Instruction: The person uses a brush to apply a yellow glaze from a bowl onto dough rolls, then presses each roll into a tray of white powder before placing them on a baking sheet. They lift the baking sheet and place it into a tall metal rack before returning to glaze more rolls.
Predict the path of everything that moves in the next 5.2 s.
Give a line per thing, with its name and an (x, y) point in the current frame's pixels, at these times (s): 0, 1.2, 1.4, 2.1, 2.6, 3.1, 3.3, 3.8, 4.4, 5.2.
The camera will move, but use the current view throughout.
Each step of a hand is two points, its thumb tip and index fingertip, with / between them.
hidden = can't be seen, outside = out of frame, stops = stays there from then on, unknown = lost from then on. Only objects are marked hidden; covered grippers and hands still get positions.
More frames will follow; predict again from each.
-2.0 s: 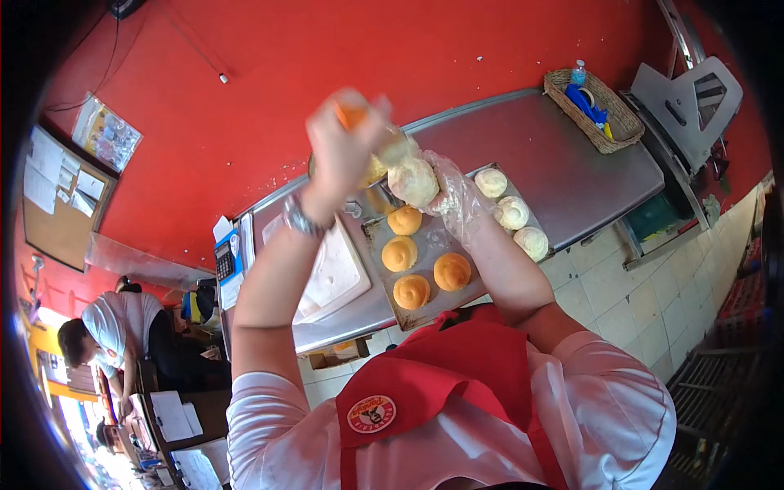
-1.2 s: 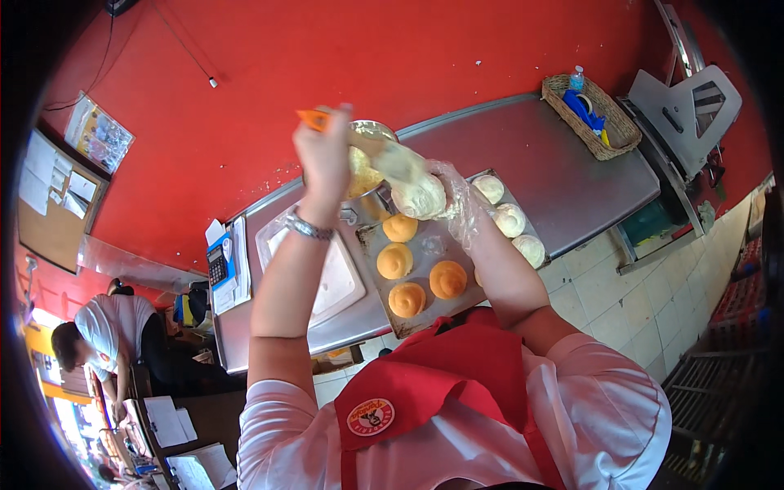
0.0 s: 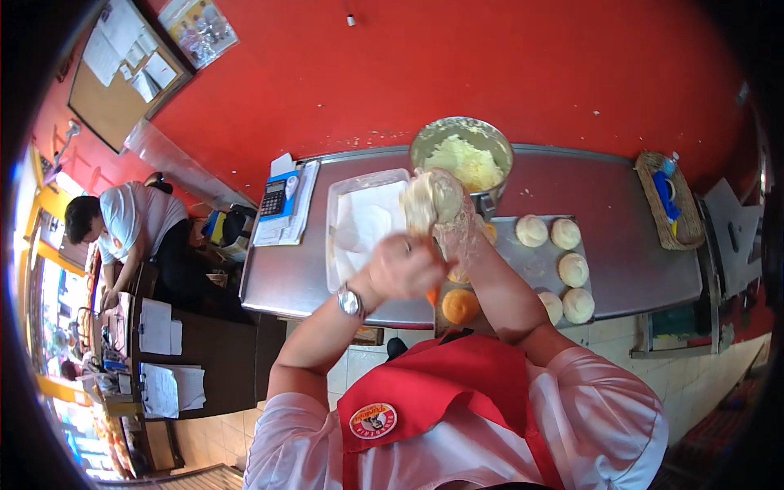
orange-handled spatula: (421, 233) (247, 190) (254, 202) (262, 217) (222, 302) (222, 303) (224, 296) (222, 295) (259, 244) (270, 253)
round swirl bun: (441, 196) (333, 210) (341, 200) (370, 203) (360, 241) (377, 230) (360, 230) (375, 237) (471, 257) (529, 266)
left hand: (443, 258)/(430, 271) (232, 180)/(236, 192) (248, 195)/(248, 207) (234, 205)/(239, 217) (194, 295)/(204, 302) (197, 294)/(204, 300) (198, 289)/(205, 295) (195, 287)/(203, 293) (222, 226)/(234, 235) (231, 233)/(246, 240)
right hand: (437, 181)/(419, 179) (313, 199)/(310, 193) (336, 183)/(322, 181) (344, 205)/(345, 203) (357, 240)/(362, 240) (371, 236)/(374, 233) (356, 238)/(359, 235) (371, 220)/(369, 226) (486, 245)/(476, 239) (521, 275)/(530, 270)

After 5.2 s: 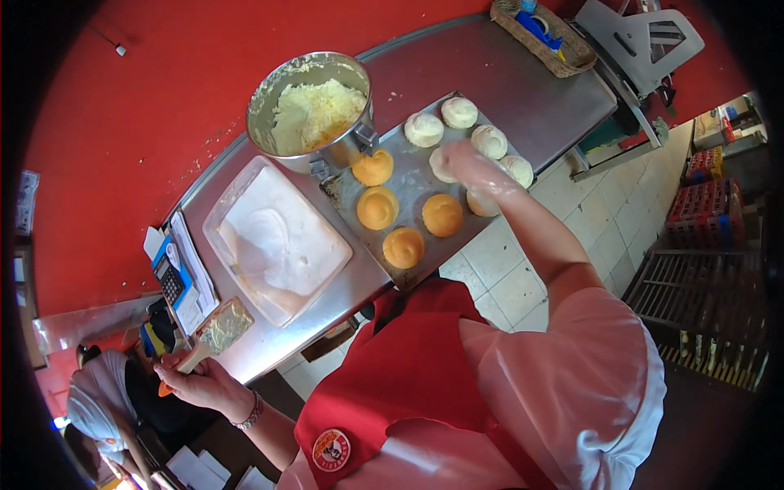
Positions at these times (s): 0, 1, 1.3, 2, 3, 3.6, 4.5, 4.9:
orange-handled spatula: (202, 349) (288, 113) (306, 93) (410, 227) (373, 182) (313, 111) (294, 103) (303, 80)
round swirl bun: (442, 214) (468, 141) (409, 153) (392, 161) (409, 138) (407, 128) (410, 122) (423, 120)
left hand: (157, 366)/(173, 359) (293, 102)/(284, 107) (287, 68)/(287, 87) (388, 208)/(381, 218) (417, 177)/(410, 186) (294, 95)/(303, 107) (276, 79)/(282, 91) (314, 70)/(291, 83)
right hand: (445, 177)/(450, 166) (491, 119)/(451, 120) (439, 127)/(402, 134) (422, 138)/(387, 136) (436, 110)/(392, 110) (429, 99)/(398, 96) (436, 94)/(396, 93) (459, 103)/(415, 104)

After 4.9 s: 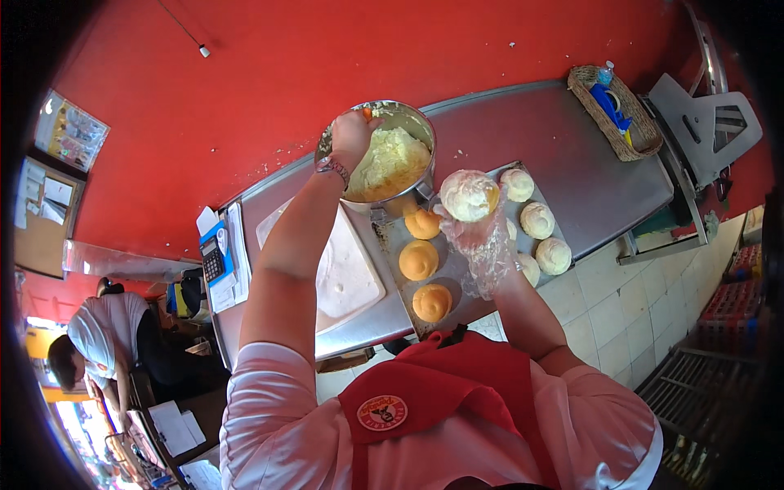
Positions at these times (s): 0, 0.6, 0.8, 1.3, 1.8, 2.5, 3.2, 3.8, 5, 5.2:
orange-handled spatula: (371, 125) (452, 256) (409, 178) (377, 171) (398, 149) (476, 266) (452, 206) (417, 163) (350, 267) (321, 313)
round swirl bun: (469, 195) (455, 190) (453, 206) (454, 199) (450, 214) (460, 208) (467, 220) (453, 221) (383, 215) (358, 223)
left hand: (383, 119)/(360, 125) (458, 273)/(443, 275) (400, 152)/(394, 167) (369, 147)/(369, 163) (394, 120)/(393, 137) (490, 268)/(473, 271) (452, 174)/(441, 189) (394, 129)/(395, 144) (374, 290)/(357, 305) (319, 302)/(310, 311)
right hand: (507, 183)/(465, 178) (481, 171)/(454, 171) (471, 180)/(443, 173) (482, 181)/(453, 174) (472, 185)/(451, 178) (485, 184)/(465, 183) (483, 186)/(460, 187) (479, 185)/(457, 182) (406, 187)/(376, 186) (378, 187)/(349, 190)

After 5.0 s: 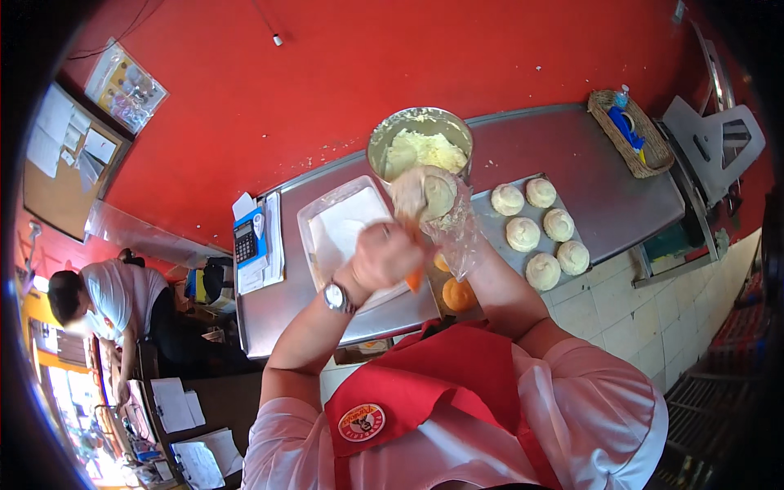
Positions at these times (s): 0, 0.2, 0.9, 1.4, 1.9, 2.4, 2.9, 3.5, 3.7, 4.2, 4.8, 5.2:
orange-handled spatula: (409, 220) (383, 250) (286, 202) (316, 228) (369, 264) (357, 247) (340, 260) (311, 274) (257, 235) (237, 241) (237, 287) (224, 348)
round swirl bun: (431, 195) (408, 200) (372, 205) (372, 206) (379, 207) (378, 206) (349, 214) (314, 230) (317, 231) (309, 237) (346, 246) (344, 256)
left hand: (427, 243)/(412, 254) (384, 239)/(373, 248) (269, 191)/(273, 209) (292, 211)/(291, 228) (381, 249)/(366, 254) (346, 245)/(345, 256) (342, 268)/(328, 271) (316, 285)/(318, 295) (233, 229)/(236, 236) (212, 229)/(217, 239) (208, 285)/(217, 292) (199, 347)/(208, 353)
right hand: (453, 172)/(428, 169) (430, 170)/(404, 170) (359, 195)/(354, 188) (380, 181)/(362, 181) (388, 177)/(373, 182) (386, 178)/(366, 184) (350, 191)/(331, 197) (316, 203)/(302, 210) (312, 203)/(297, 214) (306, 209)/(294, 219) (337, 232)/(344, 233) (340, 254)/(348, 249)

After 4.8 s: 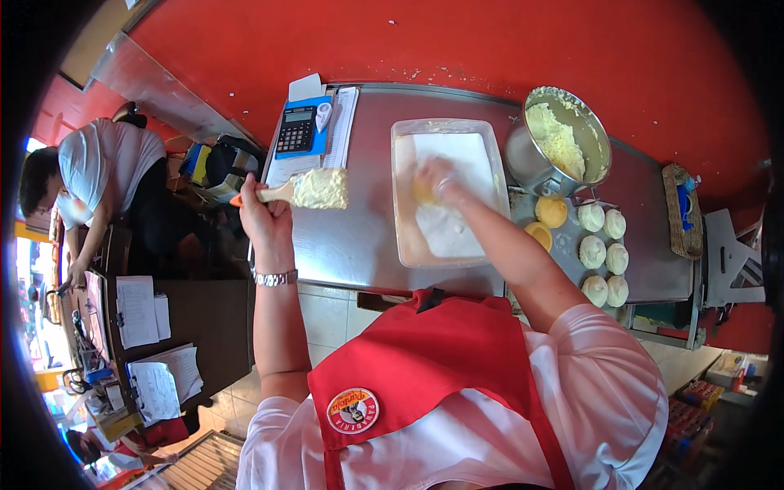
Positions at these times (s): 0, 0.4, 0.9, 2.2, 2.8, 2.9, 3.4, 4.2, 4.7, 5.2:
orange-handled spatula: (289, 192) (239, 270) (237, 284) (365, 200) (559, 124) (576, 120) (546, 109) (632, 149) (615, 142) (593, 143)
round swirl bun: (426, 185) (425, 196) (434, 195) (557, 283) (579, 288) stops
round swirl bun: (529, 284) (529, 284) (529, 284) (529, 284) (532, 281) (533, 281) (620, 221) (618, 215) (609, 195) (611, 185)
left hand: (245, 178)/(257, 191) (202, 262)/(215, 273) (195, 280)/(210, 288) (319, 167)/(338, 182) (557, 97)/(545, 102) (582, 112)/(573, 109) (558, 97)/(543, 100) (637, 127)/(631, 140) (617, 116)/(609, 131) (578, 98)/(576, 122)
right hand: (422, 165)/(425, 169) (420, 191)/(429, 190) (448, 174)/(441, 182) (567, 289)/(565, 281) (523, 288)/(527, 276) (524, 286)/(528, 271) (630, 219)/(614, 205) (618, 204)/(611, 187) (622, 189)/(612, 175) (626, 178)/(612, 157)

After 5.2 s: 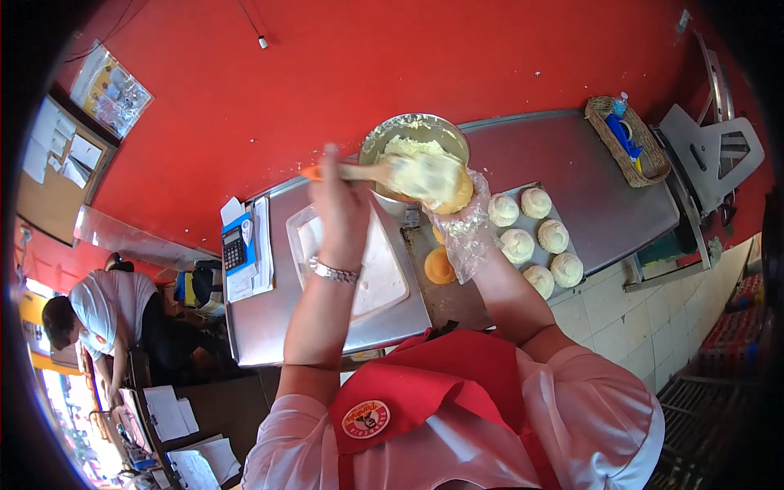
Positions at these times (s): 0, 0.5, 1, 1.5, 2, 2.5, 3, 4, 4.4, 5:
orange-handled spatula: (377, 173) (451, 247) (448, 250) (463, 231) (404, 134) (487, 242) (461, 262) (355, 183) (406, 165) (361, 151)
round swirl bun: (446, 189) (448, 183) (432, 185) (466, 181) (498, 188) (478, 196) (456, 198) (433, 193) (430, 196) (431, 201)
left hand: (335, 149)/(347, 168) (442, 243)/(432, 253) (418, 230)/(405, 239) (422, 201)/(416, 219) (414, 129)/(396, 133) (486, 251)/(475, 257) (427, 236)/(420, 242) (320, 161)/(328, 177) (399, 144)/(395, 158) (355, 124)/(354, 142)
right hand: (472, 167)/(443, 157) (478, 166)/(441, 160) (468, 169)/(443, 163) (496, 160)/(466, 152) (530, 170)/(495, 164) (508, 171)/(485, 171) (476, 180)/(454, 174) (446, 169)/(425, 167) (445, 167)/(419, 163) (452, 170)/(425, 170)

